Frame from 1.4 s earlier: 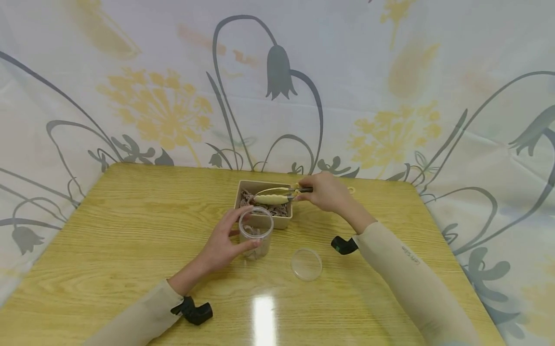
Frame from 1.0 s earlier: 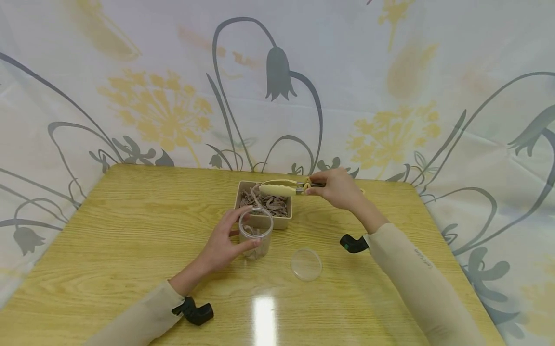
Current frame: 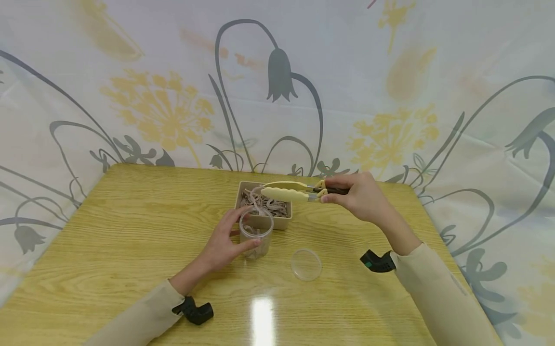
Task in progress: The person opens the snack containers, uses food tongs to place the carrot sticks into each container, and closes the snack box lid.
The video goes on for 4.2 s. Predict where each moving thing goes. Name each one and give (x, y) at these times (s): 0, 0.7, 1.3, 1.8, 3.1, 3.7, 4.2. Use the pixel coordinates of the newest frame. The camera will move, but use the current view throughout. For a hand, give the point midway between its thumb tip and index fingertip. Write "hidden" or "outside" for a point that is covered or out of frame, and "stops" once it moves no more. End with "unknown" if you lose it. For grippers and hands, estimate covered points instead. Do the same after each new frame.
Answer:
yellow food tongs with black handles: (315, 193) (312, 215) (311, 215) (314, 197) (295, 196) stops
bunch of brownish snack sticks: (257, 195) (255, 221) (254, 230) hidden hidden hidden hidden
right hand: (324, 191) (320, 212) (320, 212) (320, 195) (296, 198) (293, 195) (298, 189)

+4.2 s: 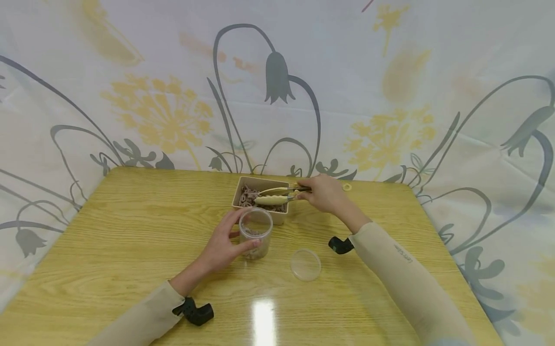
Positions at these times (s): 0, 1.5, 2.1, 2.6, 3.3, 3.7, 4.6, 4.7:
yellow food tongs with black handles: (294, 193) (298, 185) (297, 183) (295, 202) (297, 208) (296, 208) (283, 196) (281, 199)
bunch of brownish snack sticks: (251, 196) (254, 176) (251, 168) (247, 189) (246, 201) (244, 206) (243, 212) (244, 213)
right hand: (297, 190) (305, 183) (306, 181) (303, 199) (306, 205) (303, 203) (294, 201) (289, 201)

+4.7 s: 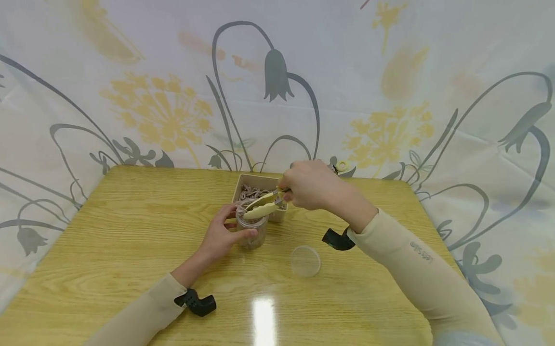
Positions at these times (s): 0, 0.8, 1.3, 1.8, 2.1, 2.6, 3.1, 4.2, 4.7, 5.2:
yellow food tongs with black handles: (281, 196) (264, 199) (266, 199) (289, 182) (301, 172) (297, 182) (292, 188) (294, 188) (288, 193) (285, 194)
right hand: (289, 199) (270, 203) (272, 200) (292, 188) (304, 174) (299, 183) (294, 188) (295, 190) (287, 193) (290, 201)

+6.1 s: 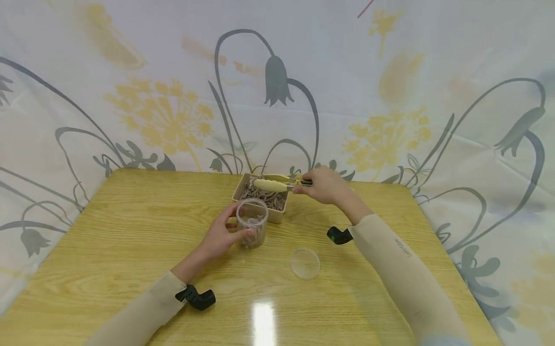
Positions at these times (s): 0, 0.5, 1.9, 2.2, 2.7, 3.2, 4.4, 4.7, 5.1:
yellow food tongs with black handles: (296, 184) (297, 183) (296, 206) (297, 207) (299, 196) (298, 192) (285, 195) (286, 193) (290, 192)
bunch of brownish snack sticks: (252, 182) (251, 177) (248, 215) hidden hidden hidden hidden hidden hidden
right hand: (301, 193) (307, 191) (308, 216) (308, 215) (312, 205) (302, 190) (286, 197) (289, 196) (291, 193)

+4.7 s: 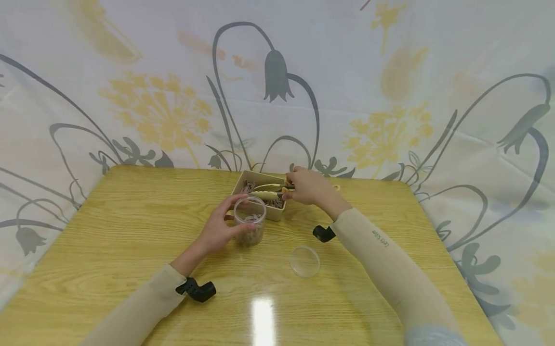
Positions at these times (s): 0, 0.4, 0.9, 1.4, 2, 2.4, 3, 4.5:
yellow food tongs with black handles: (286, 190) (290, 189) (297, 186) (304, 179) (297, 194) (290, 208) (293, 206) (283, 190)
right hand: (289, 194) (291, 191) (301, 189) (311, 185) (305, 199) (297, 213) (299, 207) (280, 187)

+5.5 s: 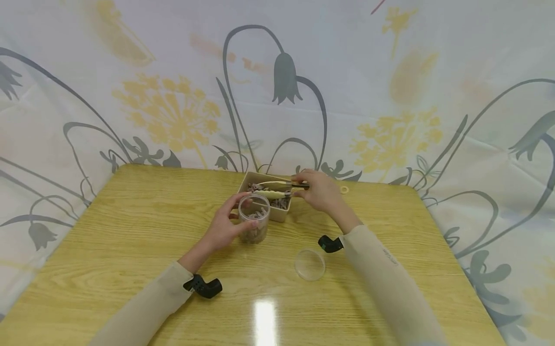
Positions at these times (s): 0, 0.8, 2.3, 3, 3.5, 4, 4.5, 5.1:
yellow food tongs with black handles: (292, 189) (301, 180) (295, 201) (295, 201) (299, 188) (297, 189) (293, 189) (293, 188)
bunch of brownish snack sticks: (257, 188) (263, 174) (250, 195) hidden hidden hidden hidden hidden
right hand: (294, 188) (306, 178) (302, 200) (302, 200) (308, 187) (300, 187) (293, 187) (291, 186)

